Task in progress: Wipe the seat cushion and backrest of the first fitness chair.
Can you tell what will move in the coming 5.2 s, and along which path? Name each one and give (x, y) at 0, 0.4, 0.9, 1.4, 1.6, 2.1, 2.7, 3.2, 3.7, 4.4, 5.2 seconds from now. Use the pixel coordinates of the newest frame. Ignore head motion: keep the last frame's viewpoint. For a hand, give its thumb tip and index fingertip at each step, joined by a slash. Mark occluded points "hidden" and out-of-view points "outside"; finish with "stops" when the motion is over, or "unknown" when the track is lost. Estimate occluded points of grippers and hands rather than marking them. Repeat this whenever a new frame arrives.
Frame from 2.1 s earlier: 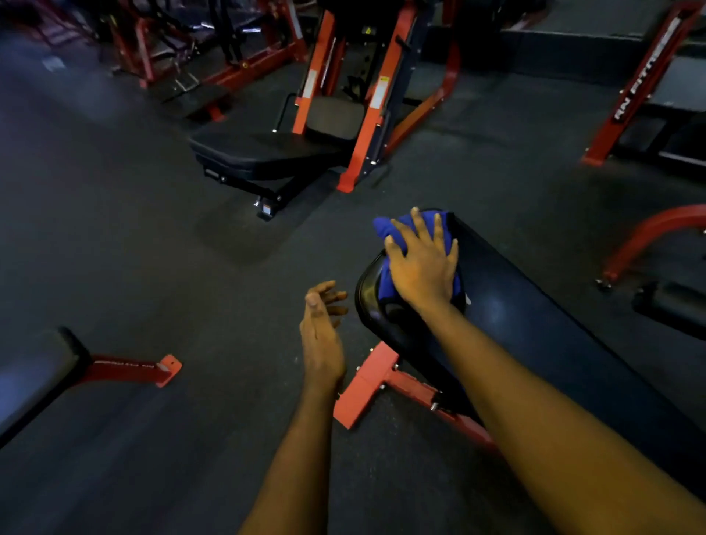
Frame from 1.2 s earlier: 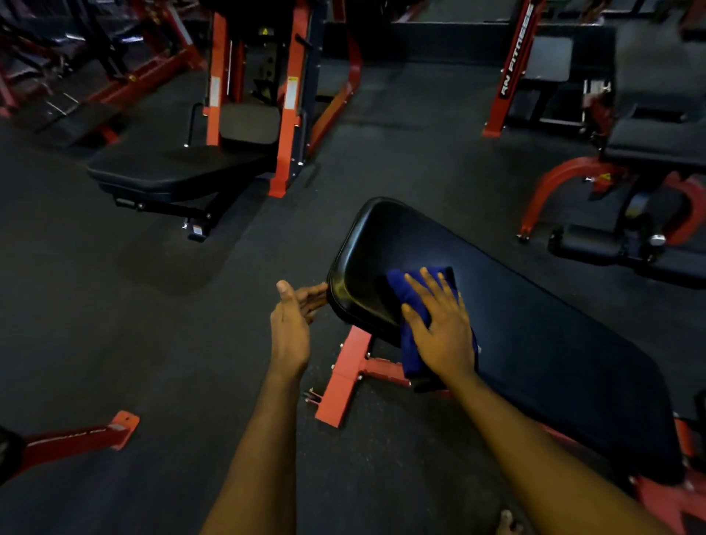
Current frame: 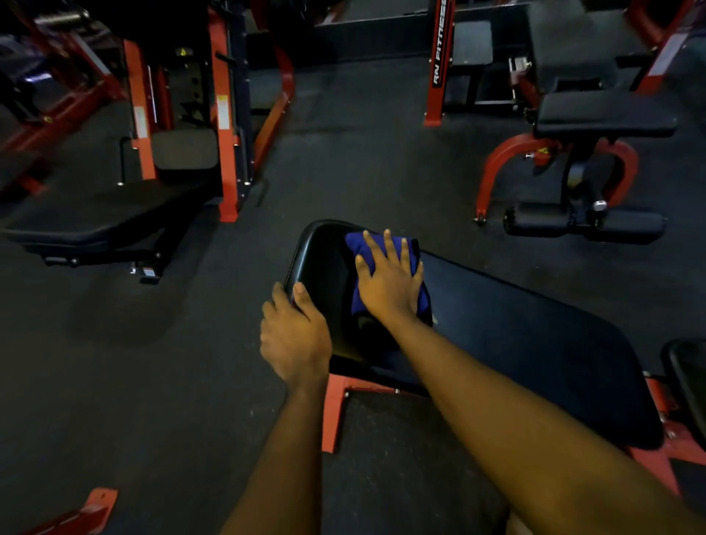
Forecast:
blue cleaning cloth: (386, 274) (431, 280) (363, 330) (406, 345) (415, 311) (361, 297) (352, 308) (331, 341) (397, 367) (414, 372) (466, 385)
left hand: (297, 287)/(278, 286) (290, 292)/(279, 289) (279, 297)/(280, 287) (279, 296)/(279, 289) (282, 294)/(282, 290) (279, 295)/(279, 288) (273, 298)/(278, 287) (257, 292)/(283, 292) (306, 264)/(294, 248) (305, 266)/(289, 248) (403, 285)/(392, 257)
right hand: (361, 258)/(371, 233) (410, 264)/(418, 242) (337, 320)/(342, 284) (378, 326)/(392, 298) (392, 291)/(402, 267) (335, 296)/(331, 264) (319, 303)/(316, 269) (301, 320)/(322, 292) (395, 345)/(429, 355) (412, 354)/(448, 379) (479, 377)/(512, 401)

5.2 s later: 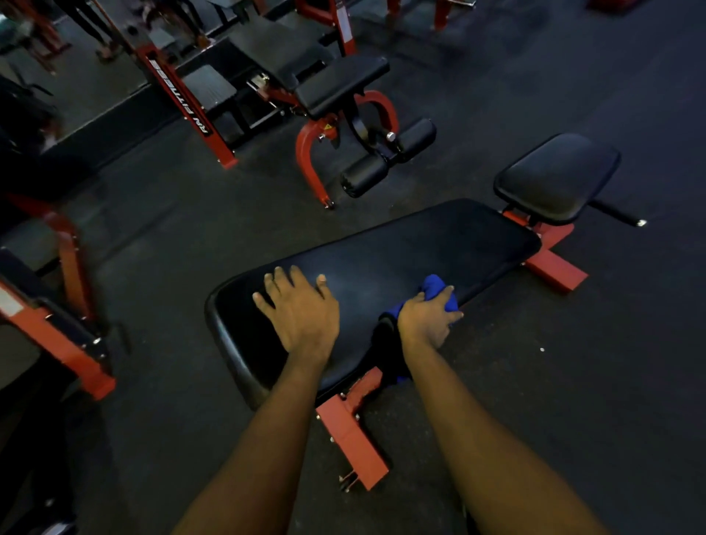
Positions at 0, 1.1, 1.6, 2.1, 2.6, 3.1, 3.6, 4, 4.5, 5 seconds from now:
blue cleaning cloth: (421, 309) (480, 272) (500, 257) (512, 250) (524, 244) (514, 221) (482, 208) (493, 206) (453, 204) (452, 203)
left hand: (318, 280)/(291, 269) (416, 235)/(401, 232) (433, 219)/(420, 220) (441, 207)/(426, 206) (438, 198)/(426, 210) (437, 198)/(428, 211) (435, 199)/(426, 213) (436, 197)/(428, 211) (428, 196)/(421, 211) (384, 215)/(376, 233)
right hand: (423, 295)/(453, 290) (485, 258)/(510, 267) (506, 243)/(531, 254) (516, 237)/(540, 249) (529, 230)/(540, 242) (500, 208)/(507, 209) (474, 193)/(478, 198) (479, 194)/(480, 200) (433, 197)/(429, 199) (433, 197)/(430, 200)

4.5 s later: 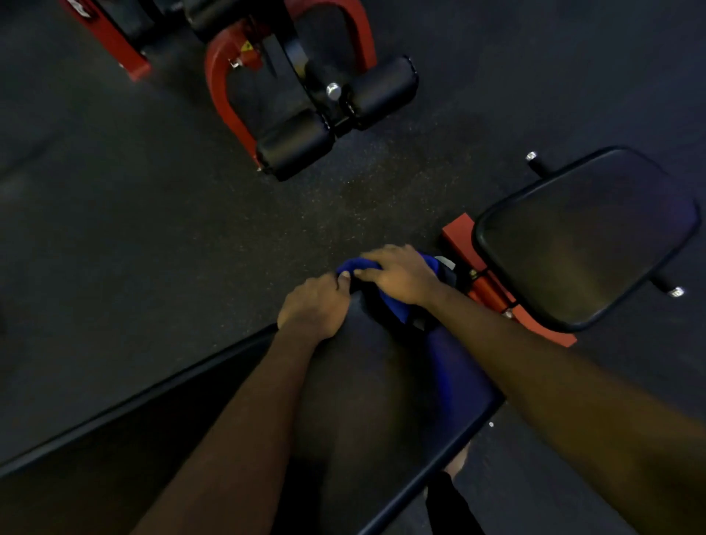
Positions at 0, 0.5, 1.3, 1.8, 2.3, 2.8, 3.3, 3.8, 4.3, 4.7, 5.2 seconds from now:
blue cleaning cloth: (392, 285) (390, 284) (318, 323) (256, 356) (147, 410) (54, 455) outside outside outside outside outside
left hand: (343, 276)/(334, 289) (240, 325)/(233, 345) (191, 346)/(185, 359) (80, 405)/(86, 416) outside outside outside outside outside outside unknown
right hand: (358, 270)/(356, 262) (358, 270)/(357, 265) (268, 315)/(284, 316) (193, 350)/(219, 337) (61, 414)/(109, 395) outside/(29, 427) outside outside outside outside unknown

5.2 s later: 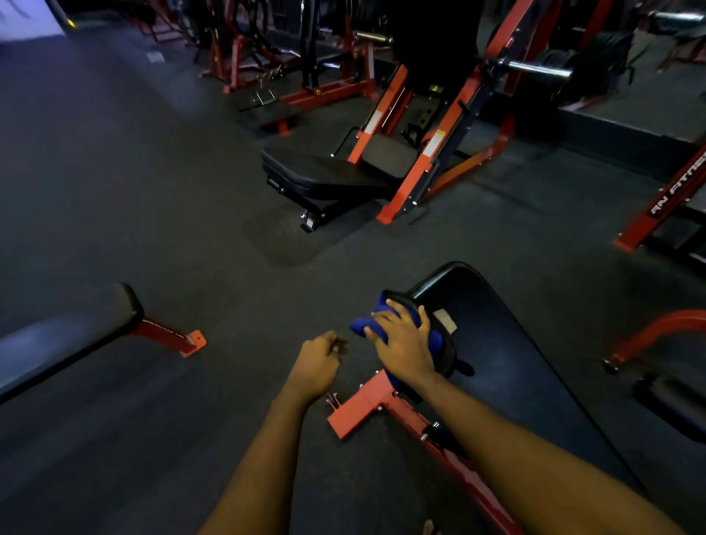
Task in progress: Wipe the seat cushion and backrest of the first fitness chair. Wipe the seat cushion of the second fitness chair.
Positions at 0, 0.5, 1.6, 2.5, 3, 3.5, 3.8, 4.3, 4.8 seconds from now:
blue cleaning cloth: (405, 336) (254, 330) outside (22, 300) (101, 305) (116, 304) stops
left hand: (328, 352)/(344, 344) (216, 313)/(219, 305) outside (2, 277)/outside (82, 290)/(76, 288) (116, 302)/(109, 293) (130, 298)/(118, 288) stops
right hand: (368, 324)/(372, 314) (246, 281)/(252, 299) outside/(4, 307) (37, 280)/(48, 283) (107, 286)/(112, 290) (133, 296)/(128, 301) (135, 297)/(128, 296) (142, 299)/(134, 299) (148, 307)/(136, 306)

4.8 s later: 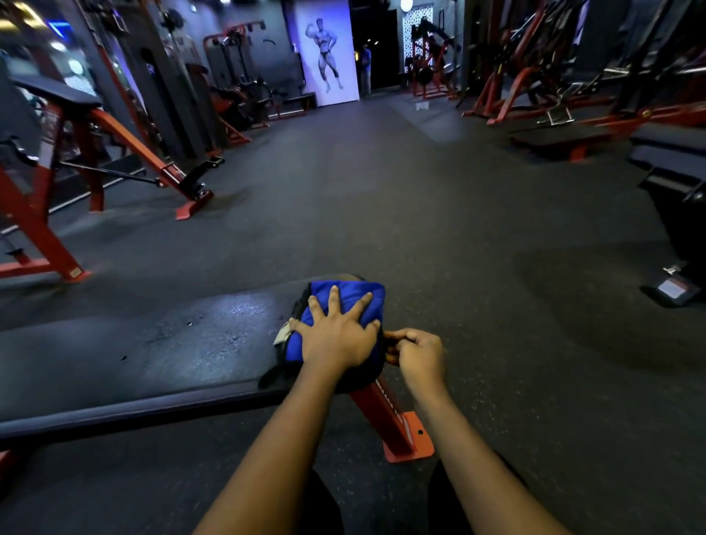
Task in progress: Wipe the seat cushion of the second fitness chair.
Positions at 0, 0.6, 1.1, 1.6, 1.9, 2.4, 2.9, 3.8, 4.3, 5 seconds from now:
blue cleaning cloth: (339, 320) (339, 295) (315, 290) (322, 294) (311, 294) (307, 295) (287, 327) (250, 348) (260, 359) (231, 309)
left hand: (376, 318)/(367, 289) (374, 299)/(369, 277) (343, 285)/(336, 266) (352, 291)/(347, 270) (330, 290)/(331, 272) (332, 296)/(336, 275) (314, 328)/(313, 298) (279, 340)/(267, 316) (297, 360)/(284, 337) (256, 298)/(256, 283)
right hand: (399, 351)/(380, 339) (392, 347)/(375, 333) (387, 320)/(378, 311) (379, 310)/(372, 313) stops

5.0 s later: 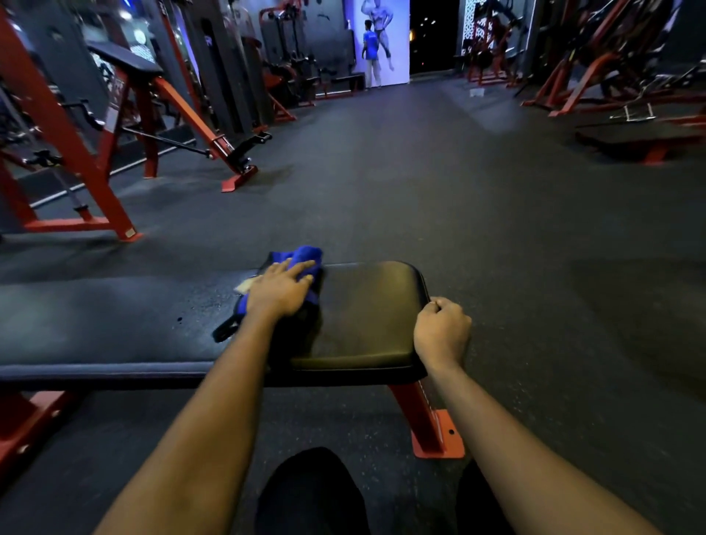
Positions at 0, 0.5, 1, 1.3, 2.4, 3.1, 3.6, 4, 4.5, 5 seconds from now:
blue cleaning cloth: (282, 285) (262, 284) (306, 311) (302, 315) (292, 279) (284, 285) (264, 316) (274, 334) (249, 335) (273, 318)
left hand: (308, 277)/(308, 262) (285, 280)/(288, 262) (328, 310)/(334, 285) (340, 306)/(329, 290) (84, 343)/(57, 374) (80, 345)/(52, 374) (77, 345)/(49, 375) (81, 340)/(53, 376) (64, 359)/(65, 374) (57, 338)/(33, 375)
right hand: (440, 305)/(429, 306) (440, 303)/(430, 302) (440, 303)/(431, 302) (437, 304)/(425, 308) (249, 281)/(249, 260) (242, 288)/(238, 265) (214, 326)/(212, 295) (222, 356)/(205, 326) (207, 360)/(181, 334) (230, 326)/(221, 298)

